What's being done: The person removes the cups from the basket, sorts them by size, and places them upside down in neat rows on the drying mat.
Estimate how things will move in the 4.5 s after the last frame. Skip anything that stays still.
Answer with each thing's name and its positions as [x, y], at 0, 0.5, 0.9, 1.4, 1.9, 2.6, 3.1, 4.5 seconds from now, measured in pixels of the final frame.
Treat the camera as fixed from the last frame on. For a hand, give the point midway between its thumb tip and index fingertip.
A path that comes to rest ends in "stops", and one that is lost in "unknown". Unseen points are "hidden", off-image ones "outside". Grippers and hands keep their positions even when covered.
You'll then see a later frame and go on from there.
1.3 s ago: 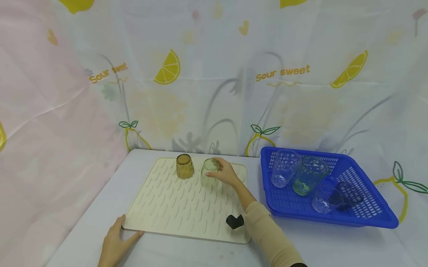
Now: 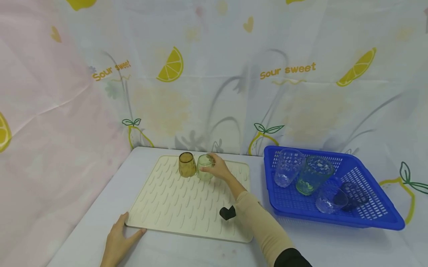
right hand: [200, 161] [199, 162] [201, 167] [201, 169] [201, 168] [207, 174] [212, 180] [231, 190]

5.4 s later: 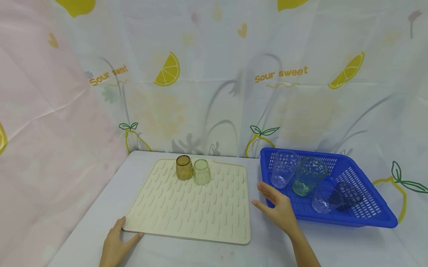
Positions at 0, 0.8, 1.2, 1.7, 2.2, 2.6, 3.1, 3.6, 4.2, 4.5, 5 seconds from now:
small dark blue-gray glass: [347, 196] [347, 196] [347, 196] [347, 196] [347, 196] [347, 196] [347, 196] [341, 193] [340, 193] [338, 193] [334, 193]
right hand: [253, 193] [278, 192] [292, 193] [303, 193] [320, 193] [331, 194] [336, 191] [334, 190] [332, 194] [329, 195] [334, 189]

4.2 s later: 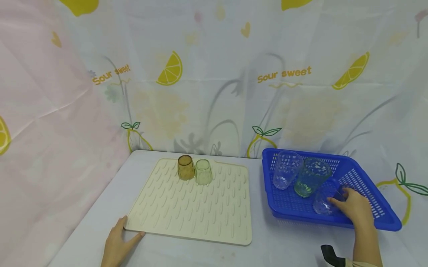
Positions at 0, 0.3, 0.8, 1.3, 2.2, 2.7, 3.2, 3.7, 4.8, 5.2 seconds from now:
small clear glass: [328, 197] [325, 197] [322, 199] [321, 199] [320, 203] [311, 203] [309, 201] [306, 193] [304, 199] [296, 201]
left hand: [130, 227] [130, 227] [130, 227] [130, 227] [129, 228] [130, 228] [129, 228] [130, 227] [163, 202] [186, 198]
right hand: [334, 196] [332, 197] [336, 191] [336, 193] [315, 194] [304, 199] [305, 200] [307, 194] [308, 193] [298, 197]

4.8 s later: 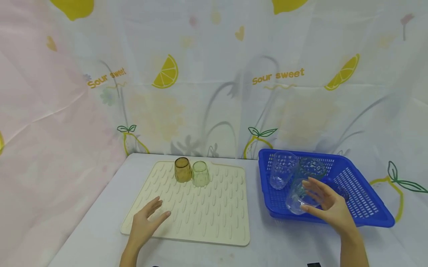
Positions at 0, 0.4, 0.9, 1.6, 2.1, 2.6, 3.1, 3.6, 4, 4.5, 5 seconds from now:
small clear glass: [300, 198] [292, 201] [278, 203] [267, 199] [255, 200] [247, 200] [243, 201] [241, 199] [238, 198] [242, 202] [242, 207]
left hand: [161, 205] [184, 200] [205, 193] [230, 194] [238, 197] [242, 200] [238, 200] [236, 196] [230, 195] [229, 200] [234, 216]
right hand: [304, 193] [294, 197] [279, 199] [263, 196] [251, 198] [244, 199] [240, 204] [231, 213] [239, 208] [248, 203] [248, 200]

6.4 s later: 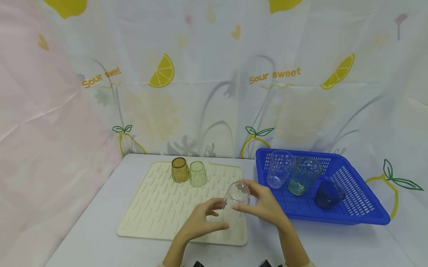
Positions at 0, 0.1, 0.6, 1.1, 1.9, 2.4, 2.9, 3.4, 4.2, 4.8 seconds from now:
small clear glass: [236, 200] [235, 199] [229, 193] [224, 183] [220, 174] [217, 175] stops
left hand: [223, 213] [218, 215] [183, 216] [139, 219] [126, 232] stops
right hand: [232, 195] [231, 193] [224, 185] [218, 176] [216, 167] [211, 168] [211, 171] [213, 175] [218, 175] [233, 179]

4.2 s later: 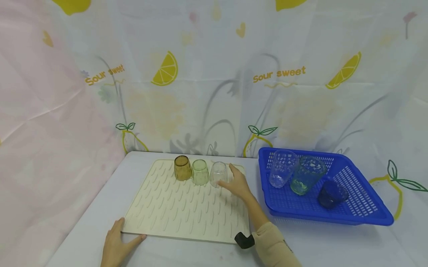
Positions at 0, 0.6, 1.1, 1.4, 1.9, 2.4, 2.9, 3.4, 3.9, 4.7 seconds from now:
right hand: [221, 173] [236, 178] [261, 182] [281, 183] [311, 188] [328, 189] [333, 189] [331, 188] [329, 190] [339, 182]

